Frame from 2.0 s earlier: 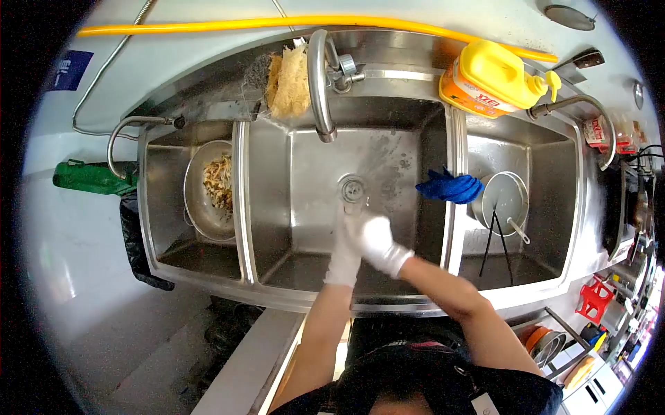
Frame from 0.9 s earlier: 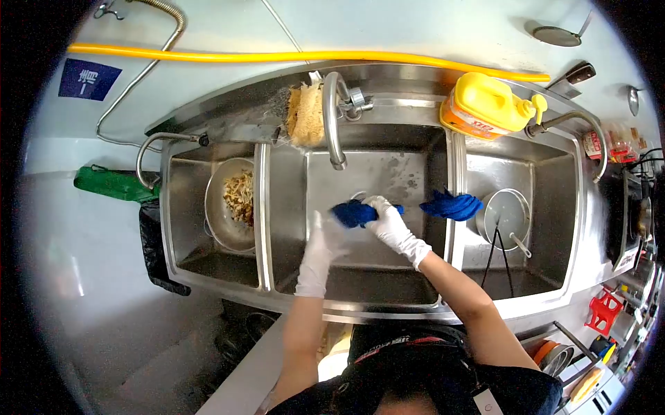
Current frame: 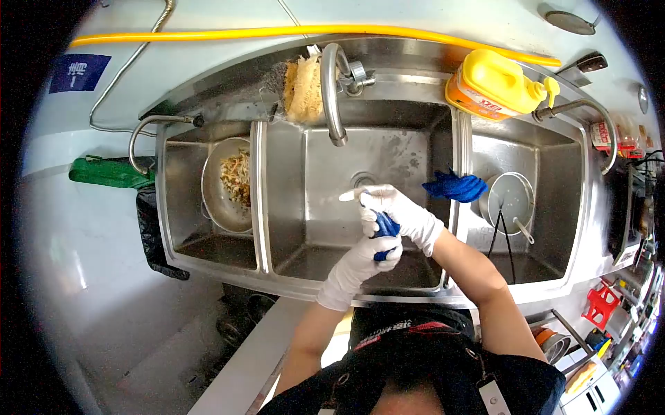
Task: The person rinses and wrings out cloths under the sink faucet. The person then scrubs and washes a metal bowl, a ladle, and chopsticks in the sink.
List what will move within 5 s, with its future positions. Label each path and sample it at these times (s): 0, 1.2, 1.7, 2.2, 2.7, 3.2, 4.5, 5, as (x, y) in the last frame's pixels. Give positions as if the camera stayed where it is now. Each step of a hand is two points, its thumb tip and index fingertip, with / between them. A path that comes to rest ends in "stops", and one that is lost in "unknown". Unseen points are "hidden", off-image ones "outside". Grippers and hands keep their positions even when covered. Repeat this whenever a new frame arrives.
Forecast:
blue cloth: (384, 232) (364, 172) (356, 157) (339, 165) (350, 169) (351, 171) (329, 164) (349, 165)
left hand: (391, 238)/(396, 242) (356, 167)/(373, 174) (349, 157)/(362, 161) (326, 173)/(352, 171) (327, 167)/(348, 161) (339, 167)/(364, 160) (309, 153)/(321, 156) (334, 141)/(338, 136)
right hand: (364, 198)/(345, 199) (371, 80)/(371, 73) (381, 123)/(376, 109) (341, 155)/(342, 152) (330, 205)/(331, 198) (338, 182)/(347, 175) (367, 154)/(369, 154) (357, 141)/(351, 124)

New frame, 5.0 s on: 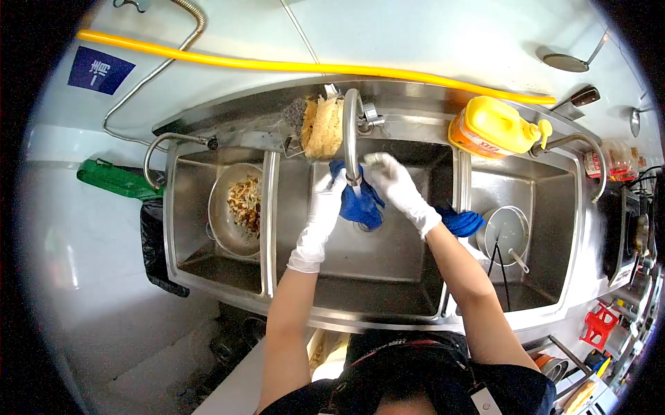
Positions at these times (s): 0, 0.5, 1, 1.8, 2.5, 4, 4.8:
blue cloth: (359, 201) (327, 201) (370, 208) (364, 206) (362, 211) hidden (370, 184)
left hand: (347, 178)/(350, 174) (301, 196)/(310, 195) (362, 202)/(369, 204) (379, 212)/(376, 217) (344, 191)/(366, 204) (350, 197)/(364, 197) (339, 198)/(357, 195)
right hand: (367, 180)/(363, 164) (362, 205)/(361, 189) (370, 218)/(366, 204) (350, 183)/(346, 186) (367, 194)/(358, 193) (348, 201)/(355, 207) (366, 185)/(368, 183)

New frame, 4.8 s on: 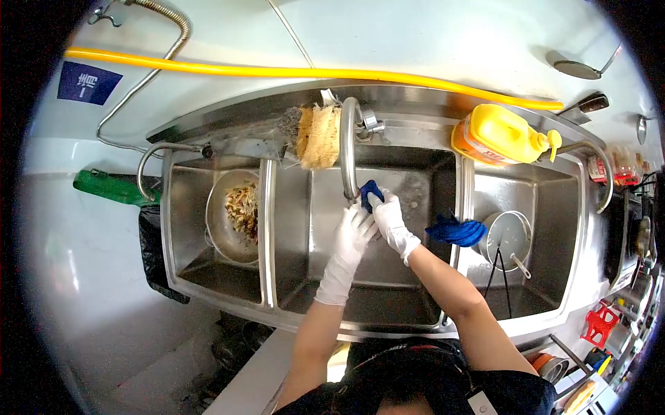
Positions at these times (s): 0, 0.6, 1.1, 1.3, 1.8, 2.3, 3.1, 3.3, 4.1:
blue cloth: (370, 194) (362, 229) (362, 219) (364, 195) (352, 234) (368, 216) (346, 216) (337, 214) (357, 213)
left hand: (338, 209)/(357, 205) (351, 203)/(367, 198) (351, 201)/(363, 195) (339, 201)/(356, 197) (355, 198)/(368, 193) (337, 192)/(352, 199) (323, 195)/(326, 199) (278, 198)/(289, 207) (348, 198)/(356, 197)
right hand: (365, 195)/(368, 193) (346, 215)/(353, 214) (356, 204)/(364, 187) (357, 213)/(357, 188) (349, 236)/(354, 229) (372, 195)/(380, 199) (369, 220)/(371, 214) (389, 216)/(388, 205) (364, 237)/(381, 188)

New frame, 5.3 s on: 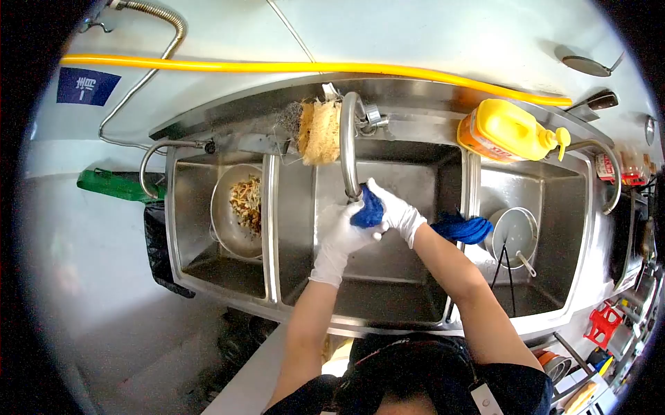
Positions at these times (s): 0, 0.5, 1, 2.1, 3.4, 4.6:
blue cloth: (368, 209) (315, 256) (369, 246) (378, 207) (372, 209) (361, 213)
left hand: (353, 200)/(377, 201) (324, 254)/(328, 256) (366, 241)/(374, 257) (362, 204)/(372, 207) (373, 203)/(379, 219) (367, 210)/(373, 219)
right hand: (369, 181)/(353, 197) (302, 237)/(295, 233) (364, 224)/(360, 231) (380, 200)/(380, 194) (363, 177)/(359, 190) (360, 191)/(358, 193)

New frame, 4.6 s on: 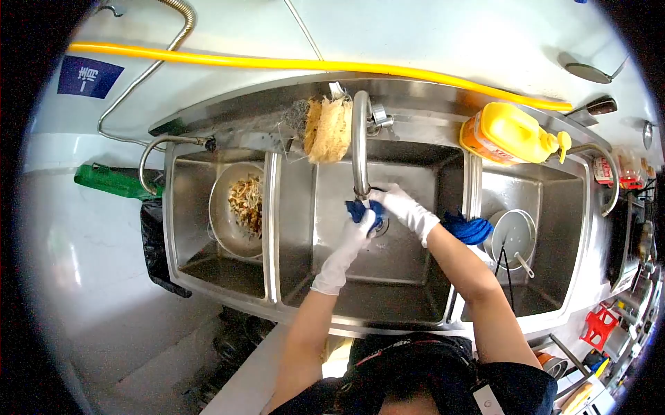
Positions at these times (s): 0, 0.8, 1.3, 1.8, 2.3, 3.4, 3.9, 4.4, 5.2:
blue cloth: (365, 213) (361, 212) (360, 214) (359, 217) (352, 200) (366, 218) (373, 199) (365, 199) (352, 199)
left hand: (371, 210)/(375, 219) (331, 202)/(351, 196) (345, 196)/(362, 194) (327, 196)/(347, 196) (313, 199)/(337, 195) (350, 198)/(366, 193) (351, 197)/(371, 191) (359, 199)/(373, 199) (302, 191)/(325, 181)
right hand: (364, 191)/(361, 192) (369, 204)/(361, 196) (351, 208)/(358, 209) (362, 196)/(367, 195) (367, 196)/(365, 193) (363, 185)/(369, 189) (357, 226)/(357, 219) (357, 210)/(366, 212) (378, 194)/(397, 178)

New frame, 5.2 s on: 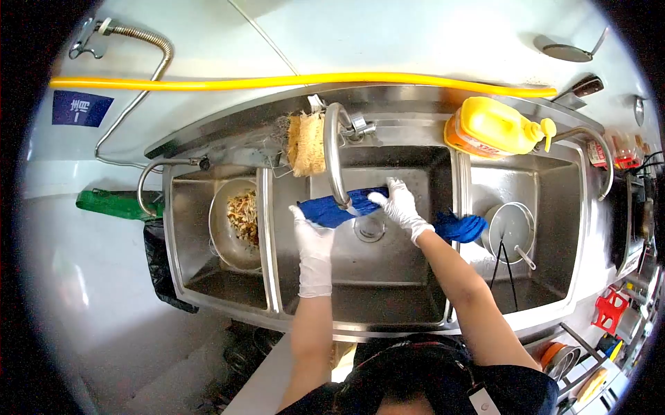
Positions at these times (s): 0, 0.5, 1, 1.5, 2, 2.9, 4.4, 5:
blue cloth: (341, 207) (337, 216) (371, 206) (355, 221) (359, 215) (362, 225) (454, 287) (450, 295)
blue cloth: (458, 227) (458, 227) (458, 227) (458, 227) (458, 227) (458, 227) (458, 227) (372, 228)
left hand: (291, 204)/(313, 193) (306, 213)/(326, 216) (354, 205)/(365, 211) (358, 219)/(372, 221) (372, 218)/(372, 224) (371, 228)/(372, 238) (444, 283)/(438, 289) (395, 267)/(397, 259)
right hand: (367, 200)/(385, 182) (355, 220)/(353, 209) (374, 208)/(370, 201) (346, 200)/(335, 199) (344, 197)/(344, 203) (346, 201)/(335, 203) (491, 239)/(491, 227) (379, 225)/(379, 214)

